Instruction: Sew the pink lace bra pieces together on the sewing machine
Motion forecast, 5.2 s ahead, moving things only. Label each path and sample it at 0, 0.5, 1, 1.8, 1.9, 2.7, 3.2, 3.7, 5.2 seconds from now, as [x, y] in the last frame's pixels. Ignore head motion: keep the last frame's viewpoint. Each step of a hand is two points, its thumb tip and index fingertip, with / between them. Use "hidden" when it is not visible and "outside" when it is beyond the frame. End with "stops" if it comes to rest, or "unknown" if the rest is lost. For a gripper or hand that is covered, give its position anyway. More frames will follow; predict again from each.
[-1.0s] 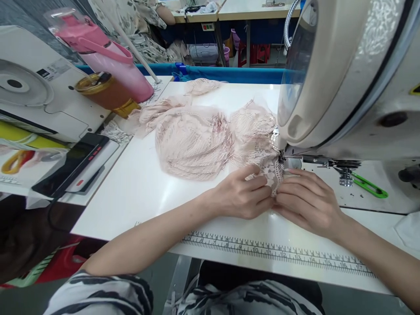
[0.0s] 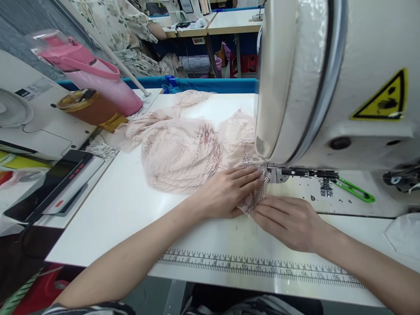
pink lace bra piece: [244, 164] [244, 164] [246, 162] [247, 160] [247, 159] [244, 157] [243, 156] [243, 153] [241, 151]
left hand: [248, 202]/[264, 181] [252, 203]/[264, 180] [261, 206]/[265, 179] [261, 205]/[269, 181] [260, 202]/[270, 186] [255, 195]/[262, 181] [254, 192]/[262, 177] [259, 193]/[266, 178] [259, 190]/[264, 173]
right hand: [262, 215]/[257, 218] [268, 210]/[262, 214] [279, 203]/[269, 208] [282, 197]/[273, 196] [283, 197]/[273, 198] [281, 195]/[267, 196] [285, 189]/[270, 190] unknown

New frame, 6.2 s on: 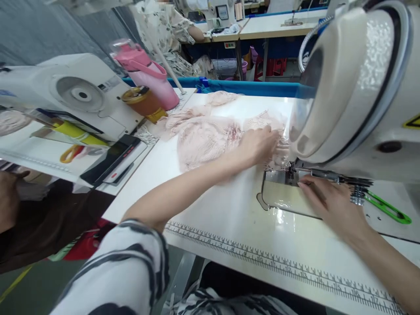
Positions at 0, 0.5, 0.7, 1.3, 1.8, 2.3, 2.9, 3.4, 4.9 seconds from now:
pink lace bra piece: [205, 143] [205, 143] [205, 143] [210, 154] [209, 150] [226, 234] [270, 221] [267, 211] [272, 196]
left hand: [272, 141]/[270, 141] [233, 141]/[237, 138] [220, 159]/[218, 158] [221, 143]/[220, 142] [196, 125]/[202, 129] [222, 150]/[229, 156] [298, 214]/[296, 189] [293, 203]/[293, 181] [257, 233]/[266, 232]

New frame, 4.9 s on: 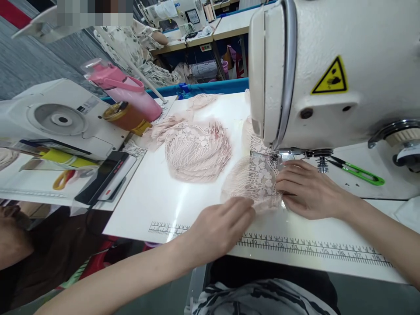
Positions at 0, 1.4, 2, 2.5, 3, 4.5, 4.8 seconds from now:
pink lace bra piece: [253, 182] [252, 174] [252, 170] [255, 171] [253, 166] [255, 163] [254, 162]
left hand: [243, 217]/[252, 215] [263, 194]/[271, 174] [270, 194]/[274, 170] [272, 193]/[277, 172] [261, 187]/[270, 176] [266, 186]/[272, 167] [268, 183]/[273, 165]
right hand: [286, 193]/[279, 192] [284, 189]/[273, 188] [287, 185]/[275, 186] [287, 178]/[278, 174] [283, 185]/[272, 186] [288, 173]/[277, 172] [287, 172]/[279, 171]

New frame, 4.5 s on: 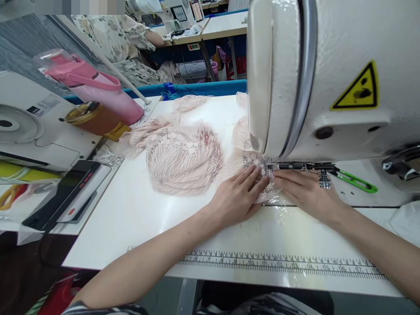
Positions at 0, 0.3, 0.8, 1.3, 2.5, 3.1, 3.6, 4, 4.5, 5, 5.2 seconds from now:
left hand: [263, 199]/[268, 177] [264, 196]/[269, 175] [258, 194]/[268, 180] [254, 189]/[264, 178] [262, 194]/[267, 178] [266, 193]/[268, 177] [259, 190]/[263, 185] [258, 189]/[262, 184] [260, 192]/[259, 191] [262, 192]/[267, 181] [261, 194]/[269, 178]
right hand: [285, 184]/[273, 182] [284, 182]/[276, 180] [285, 181]/[274, 178] [280, 186]/[267, 186] [285, 185]/[272, 186] [291, 181]/[275, 180] [295, 182]/[273, 181] [279, 184]/[271, 182] [272, 190]/[269, 188] [279, 190]/[269, 193] [280, 190]/[266, 193]

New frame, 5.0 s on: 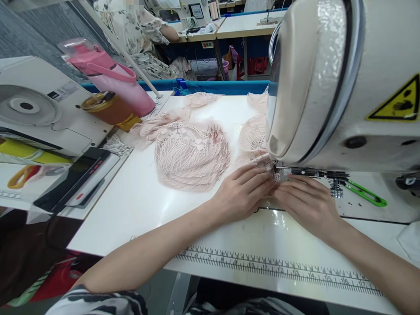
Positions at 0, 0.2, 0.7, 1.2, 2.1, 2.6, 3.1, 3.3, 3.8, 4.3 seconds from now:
pink lace bra piece: [256, 169] [256, 168] [256, 166] [257, 166] [256, 166] [256, 164] stops
left hand: [268, 194]/[275, 184] [267, 196]/[276, 181] [265, 195]/[275, 182] [265, 193]/[275, 179] [269, 195]/[275, 180] [268, 191]/[277, 179] [262, 190]/[272, 181] [261, 188]/[270, 179] [265, 191]/[270, 178] [269, 193]/[271, 178]
right hand: [285, 194]/[275, 196] [286, 195]/[272, 196] [283, 197]/[271, 197] [286, 194]/[271, 196] [295, 189]/[281, 188] [290, 185]/[279, 183] [279, 195]/[276, 187] [279, 194]/[275, 184] stops

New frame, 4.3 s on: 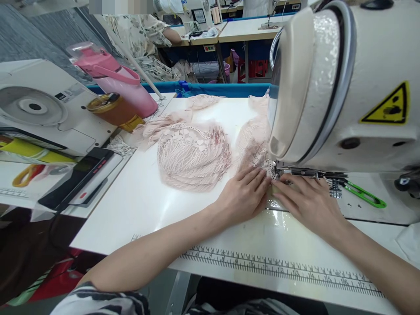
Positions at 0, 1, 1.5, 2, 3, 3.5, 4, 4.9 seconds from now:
pink lace bra piece: [256, 161] [254, 162] [251, 147] stops
pink lace bra piece: [194, 157] [194, 157] [197, 161] [269, 232] [257, 204] [254, 196] [253, 196] [254, 192]
left hand: [269, 194]/[271, 178] [272, 197]/[270, 170] [191, 149]/[195, 150] [278, 272]/[279, 272] [268, 198]/[276, 178] [266, 195]/[277, 178] [266, 194]/[277, 177] [235, 227]/[246, 222]

